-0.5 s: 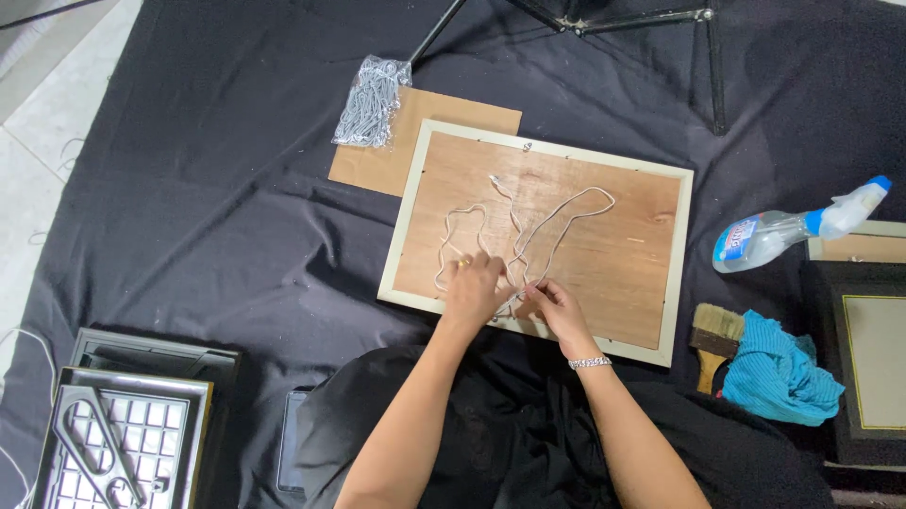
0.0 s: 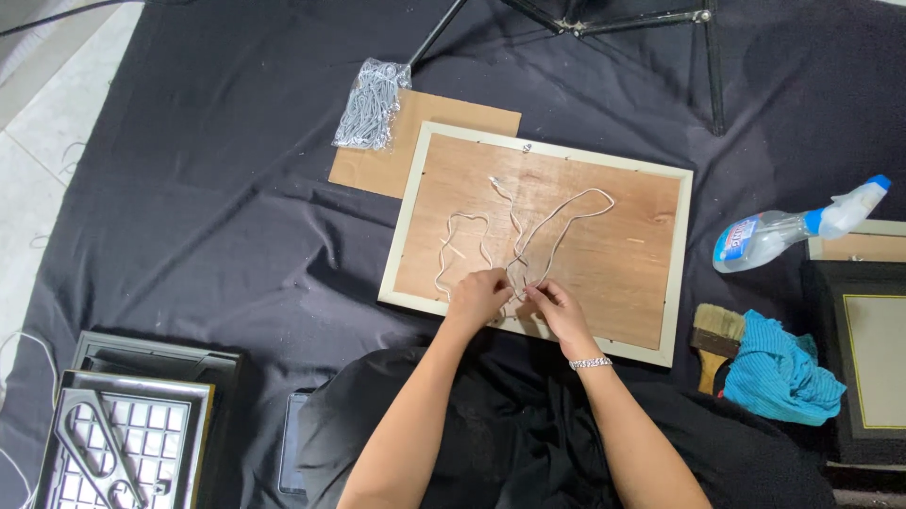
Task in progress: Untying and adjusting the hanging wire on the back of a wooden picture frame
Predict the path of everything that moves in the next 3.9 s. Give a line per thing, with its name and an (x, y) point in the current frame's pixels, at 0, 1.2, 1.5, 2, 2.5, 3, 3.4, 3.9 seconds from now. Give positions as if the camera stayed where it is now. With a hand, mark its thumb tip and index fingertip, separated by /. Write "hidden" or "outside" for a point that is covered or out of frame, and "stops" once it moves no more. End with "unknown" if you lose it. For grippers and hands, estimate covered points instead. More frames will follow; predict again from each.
white hanging cord: (520, 253) (518, 253) (518, 253) (520, 254) (526, 257) (533, 242) (554, 251) (581, 257)
left hand: (511, 295)/(504, 291) (424, 214)/(429, 218) (413, 214)/(420, 208) (497, 302)/(497, 297) (509, 288)/(513, 287) (515, 251)/(515, 236) (520, 306)/(521, 300) (536, 271)/(542, 264)
right hand: (529, 290)/(527, 291) (529, 288)/(526, 289) (529, 288)/(526, 289) (529, 287)/(527, 286) (589, 259)/(579, 253) (529, 295)/(523, 290) (675, 261)/(667, 257) (685, 266)/(676, 256)

